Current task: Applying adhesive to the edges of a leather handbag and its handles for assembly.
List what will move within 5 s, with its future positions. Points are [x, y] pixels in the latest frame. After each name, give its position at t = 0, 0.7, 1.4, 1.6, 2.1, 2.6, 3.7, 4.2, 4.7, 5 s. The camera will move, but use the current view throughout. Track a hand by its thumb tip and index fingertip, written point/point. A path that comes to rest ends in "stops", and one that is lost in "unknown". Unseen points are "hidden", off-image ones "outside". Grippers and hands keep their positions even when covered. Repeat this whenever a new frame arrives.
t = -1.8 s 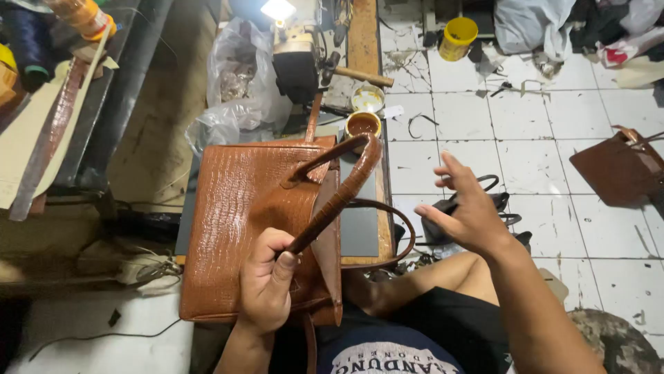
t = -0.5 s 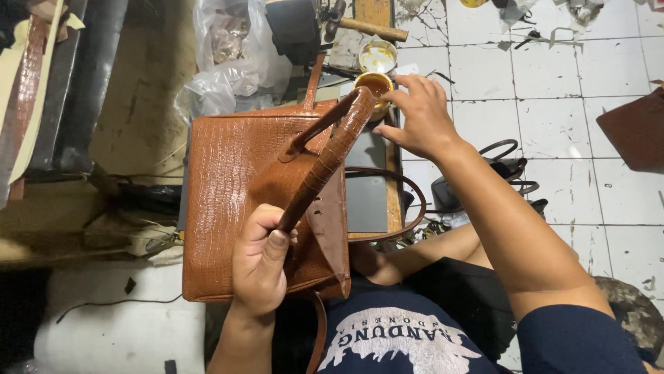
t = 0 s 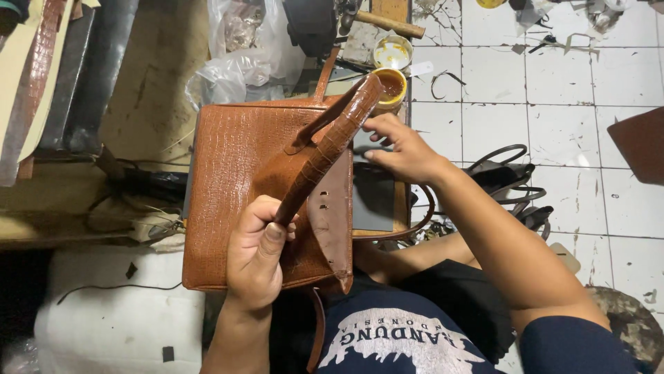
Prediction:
brown crocodile-pattern leather handbag: [266, 189] [267, 190] [273, 190] [276, 190] [275, 187] [274, 188] [277, 188] [279, 193] [278, 190] [273, 188]
left hand: [280, 226]/[292, 220] [290, 233]/[302, 229] [294, 237]/[307, 230] [299, 236]/[311, 231] [295, 229]/[308, 226] [301, 231]/[312, 227] [307, 232]/[317, 228] [316, 234]/[327, 231] [311, 231]/[320, 226] [307, 228]/[316, 224]
right hand: [371, 155]/[358, 126] [367, 162]/[355, 153] [358, 151]/[350, 130] [361, 160]/[355, 146] [373, 177]/[346, 174] [379, 191]/[374, 191] [372, 189]/[356, 180] [376, 125]/[380, 95] [395, 126]/[397, 97] [376, 154]/[377, 115]

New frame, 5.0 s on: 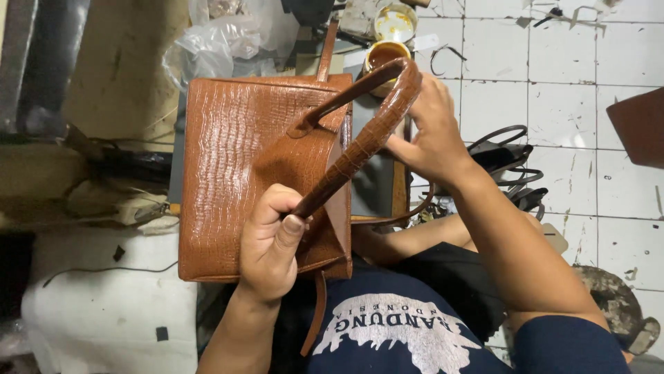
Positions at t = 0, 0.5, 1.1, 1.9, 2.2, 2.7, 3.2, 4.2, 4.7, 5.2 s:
left hand: [300, 219]/[310, 213] [289, 221]/[306, 217] [290, 220]/[306, 218] [296, 217]/[310, 215] [295, 216]/[310, 215] [295, 215]/[309, 212] [294, 211]/[307, 209] [298, 214]/[308, 208] [298, 219]/[309, 213] [283, 212]/[291, 203]
right hand: [373, 134]/[376, 91] [363, 184]/[340, 159] [367, 205]/[338, 188] [368, 229]/[341, 211] [363, 217]/[347, 199] [349, 213]/[338, 184] [352, 250]/[337, 235] [386, 127]/[410, 73] [375, 95]/[387, 59] [377, 151]/[380, 128]

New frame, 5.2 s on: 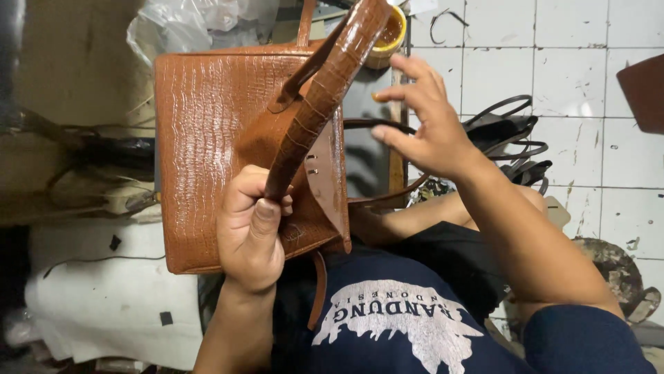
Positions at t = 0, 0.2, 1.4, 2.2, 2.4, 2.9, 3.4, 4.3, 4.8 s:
brown crocodile-pattern leather handbag: [249, 154] [249, 146] [271, 141] [268, 140] [269, 153] [291, 160] [260, 171] [200, 100] [195, 101]
left hand: [272, 201]/[282, 191] [266, 200]/[276, 187] [259, 193]/[270, 185] [250, 206]/[263, 192] [254, 212]/[273, 202] [282, 164]/[272, 118] [273, 98]/[275, 78] [272, 245]/[252, 228] [255, 263]/[244, 233]
right hand: [375, 132]/[377, 106] [365, 213]/[344, 181] [359, 243]/[341, 228] [388, 188]/[387, 156] [399, 140]/[422, 86] [366, 58]/outside [389, 131]/[419, 35] [407, 44]/outside [471, 26]/outside

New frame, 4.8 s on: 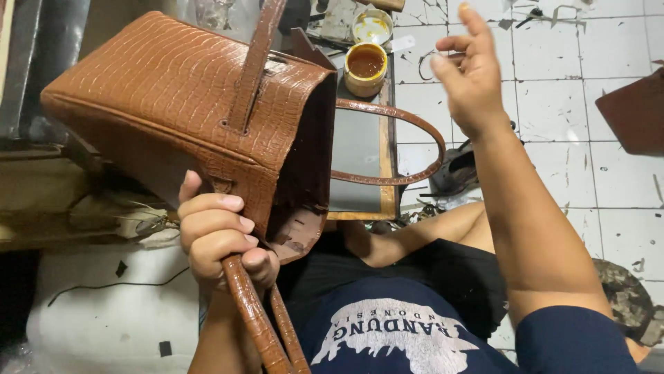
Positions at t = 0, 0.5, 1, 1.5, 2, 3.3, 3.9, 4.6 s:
brown crocodile-pattern leather handbag: [207, 125] [185, 125] [163, 123] [150, 124] [139, 134] [89, 155] [81, 159] [50, 172]
left hand: [255, 259]/[246, 239] [233, 247]/[224, 225] [218, 231]/[216, 212] [210, 207]/[209, 197] [170, 225]/[181, 201] [107, 239]/[137, 212] [113, 230]/[144, 207] [67, 239]/[110, 210]
right hand: [439, 64]/[465, 10] [362, 104]/[368, 70] [378, 107]/[384, 68] [461, 62]/[477, 34] [339, 203]/[319, 186] [334, 201]/[328, 196] [321, 186]/[327, 191] [317, 194]/[312, 194]

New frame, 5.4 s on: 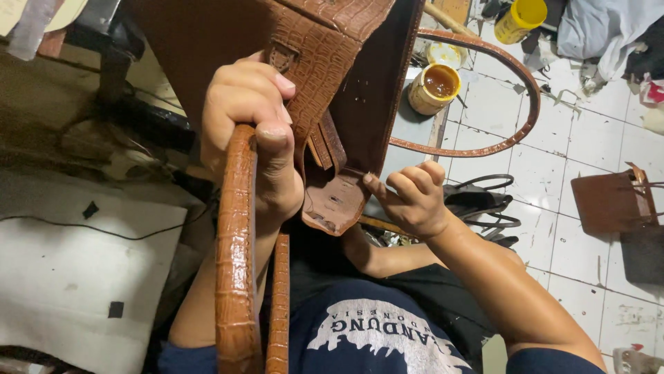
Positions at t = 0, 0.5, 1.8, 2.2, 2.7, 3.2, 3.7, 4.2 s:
brown crocodile-pattern leather handbag: [278, 47] [284, 59] [309, 113] [325, 105] [305, 102] [318, 105] [307, 79] [320, 75]
left hand: [278, 129]/[278, 119] [278, 160]/[274, 144] [373, 101]/[339, 37] [344, 134]/[342, 121] [333, 165]/[317, 119] [226, 198]/[256, 167] [297, 157]/[308, 137] [345, 153]/[344, 109]
right hand: [370, 176]/[375, 181] [365, 205]/[371, 204] [524, 135]/[539, 90] [548, 109]/[557, 75] [514, 119]/[556, 87] [484, 109]/[590, 78] [494, 109]/[558, 78] [364, 215]/[432, 150]

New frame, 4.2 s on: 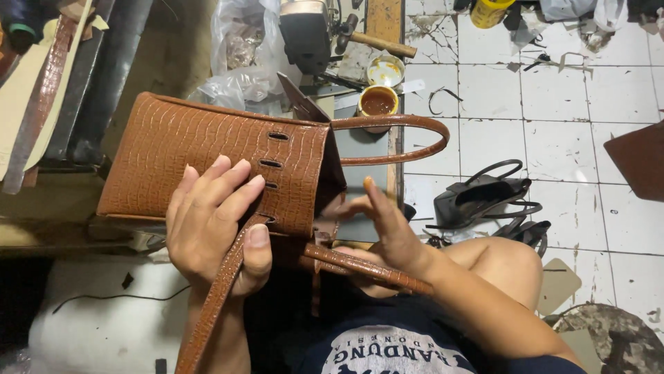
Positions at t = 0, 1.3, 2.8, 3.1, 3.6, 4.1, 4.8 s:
left hand: [262, 225]/[261, 181] [256, 225]/[257, 188] [275, 210]/[274, 173] [279, 212]/[279, 176] [282, 215]/[280, 179] [285, 216]/[283, 178] [291, 213]/[286, 180]
right hand: [339, 251]/[369, 182] [381, 134]/[389, 95] [368, 234]/[350, 204] [359, 231]/[346, 215] [350, 241]/[356, 235] [350, 233]/[358, 220] [348, 232]/[352, 209]

